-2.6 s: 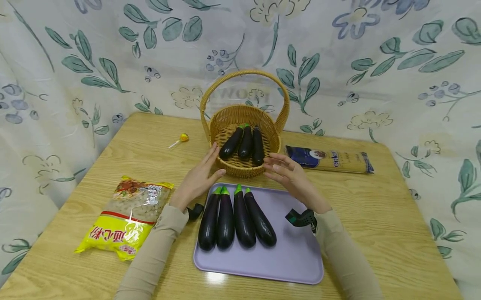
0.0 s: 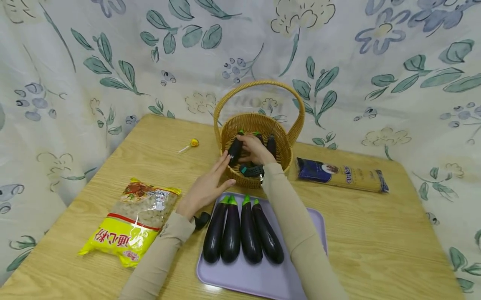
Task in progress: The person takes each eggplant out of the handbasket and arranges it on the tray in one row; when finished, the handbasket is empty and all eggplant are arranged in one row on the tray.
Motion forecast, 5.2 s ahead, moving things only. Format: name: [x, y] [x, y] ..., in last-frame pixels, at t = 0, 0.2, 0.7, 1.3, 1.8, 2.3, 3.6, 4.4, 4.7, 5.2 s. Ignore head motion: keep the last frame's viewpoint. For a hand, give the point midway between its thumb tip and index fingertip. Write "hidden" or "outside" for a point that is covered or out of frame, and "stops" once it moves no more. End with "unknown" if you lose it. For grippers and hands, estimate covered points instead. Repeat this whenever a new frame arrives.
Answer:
dark purple eggplant: [235, 150] [236, 150] [233, 148] [248, 141] [270, 159] [285, 186] [294, 232] [301, 232] stops
right hand: [236, 135] [233, 137] [224, 138] [241, 130] [263, 142] [276, 166] [275, 210] [289, 206] [295, 194] [289, 159]

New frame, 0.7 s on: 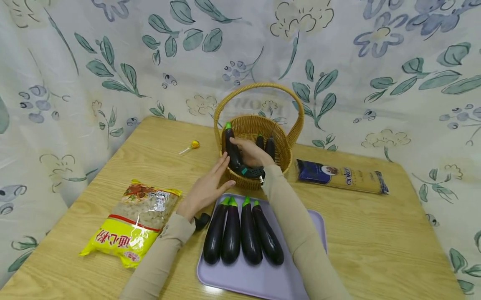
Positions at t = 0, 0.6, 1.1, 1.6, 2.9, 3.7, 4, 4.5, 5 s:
dark purple eggplant: [233, 150] [248, 143] [269, 160] [284, 187] [293, 232] [301, 233] stops
right hand: [224, 140] [241, 131] [263, 143] [275, 167] [275, 212] [288, 207] [294, 196] [289, 161] [270, 138]

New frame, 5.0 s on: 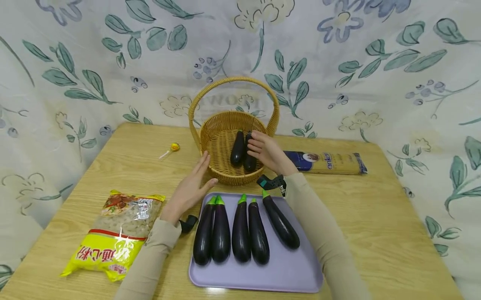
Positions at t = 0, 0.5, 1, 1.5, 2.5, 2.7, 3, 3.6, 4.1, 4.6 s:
dark purple eggplant: [238, 148] [229, 147] [222, 145] [212, 143] [225, 135] [233, 135] [251, 143] [273, 165] [290, 197] [287, 218]
right hand: [249, 133] [236, 130] [227, 127] [216, 131] [220, 122] [229, 120] [246, 123] [267, 151] [284, 181] [281, 203]

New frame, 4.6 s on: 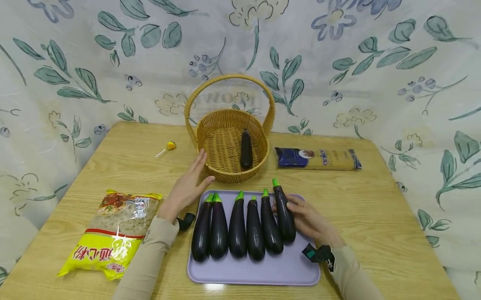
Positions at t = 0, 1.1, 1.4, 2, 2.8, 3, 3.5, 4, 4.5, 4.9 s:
dark purple eggplant: [284, 213] [279, 227] stops
dark purple eggplant: [247, 149] [247, 149] [247, 149] [247, 149] [247, 149] [243, 149] [233, 153] [221, 154] [211, 155] [214, 155]
right hand: [277, 199] [289, 178] [277, 159] [258, 138] [246, 131] [245, 131] [237, 134] [223, 137] [212, 144] [207, 146]

